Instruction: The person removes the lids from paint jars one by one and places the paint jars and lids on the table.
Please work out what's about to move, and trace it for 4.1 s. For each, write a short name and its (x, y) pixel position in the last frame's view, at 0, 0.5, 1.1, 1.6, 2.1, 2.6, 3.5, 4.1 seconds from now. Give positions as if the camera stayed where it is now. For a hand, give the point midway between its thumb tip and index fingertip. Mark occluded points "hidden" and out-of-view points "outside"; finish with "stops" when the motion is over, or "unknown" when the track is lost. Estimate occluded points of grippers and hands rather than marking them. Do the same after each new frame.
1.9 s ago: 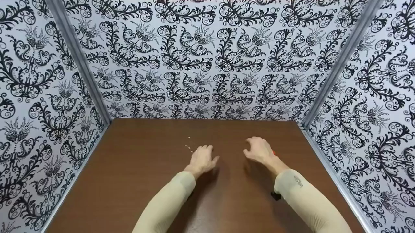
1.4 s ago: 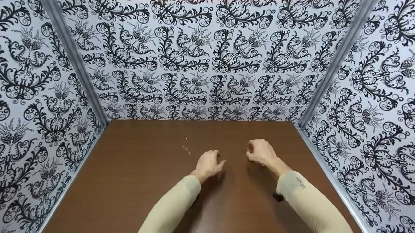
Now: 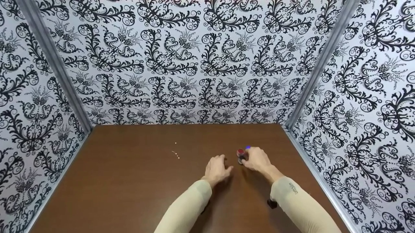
small black paint jar: (241, 161) (241, 161) (241, 161) (242, 161) (243, 161) (243, 160) (240, 155) (236, 154)
black paint jar lid: hidden (243, 158) (243, 158) (243, 158) (243, 158) (243, 157) (237, 153) (231, 152)
left hand: (231, 165) (232, 165) (232, 165) (232, 165) (230, 165) (228, 165) (224, 156) (227, 153)
right hand: (245, 161) (245, 162) (243, 164) (243, 164) (243, 164) (242, 162) (236, 157) (231, 157)

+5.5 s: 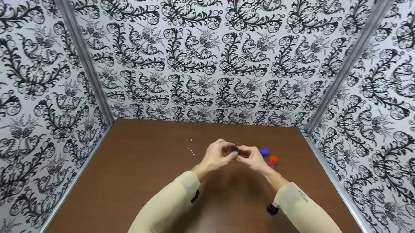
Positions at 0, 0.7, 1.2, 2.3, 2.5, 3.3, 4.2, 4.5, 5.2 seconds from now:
small black paint jar: (237, 151) (233, 153) (232, 152) stops
left hand: (238, 153) (233, 155) (232, 153) stops
right hand: (235, 155) (231, 157) (230, 155) stops

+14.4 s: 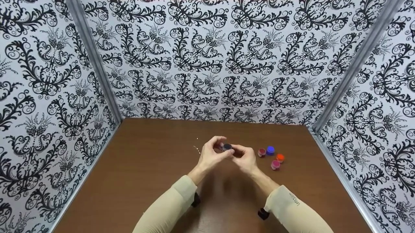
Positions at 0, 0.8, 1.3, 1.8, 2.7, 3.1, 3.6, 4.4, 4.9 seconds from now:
small black paint jar: (230, 150) (230, 150) (230, 151) (229, 150) (228, 149) (225, 149) (219, 149) (208, 147) (200, 146)
black paint jar lid: (227, 147) (227, 148) (226, 148) (225, 148) (214, 149) (209, 152) (204, 157) (193, 162) (190, 166)
left hand: (231, 147) (231, 150) (229, 152) (229, 151) (218, 152) (213, 155) (208, 160) (196, 165) (194, 170)
right hand: (227, 152) (228, 153) (227, 154) (227, 155) (227, 153) (225, 152) (219, 153) (208, 150) (199, 149)

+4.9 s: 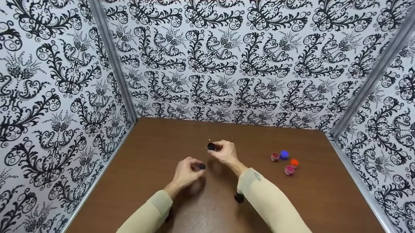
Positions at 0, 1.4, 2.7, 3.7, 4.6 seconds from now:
small black paint jar: (211, 147) (203, 151) stops
black paint jar lid: (202, 166) (192, 171) (193, 172) hidden hidden
left hand: (205, 171) (195, 175) (194, 172) (205, 167) (218, 167)
right hand: (211, 150) (204, 154) (206, 153) (223, 152) (241, 156)

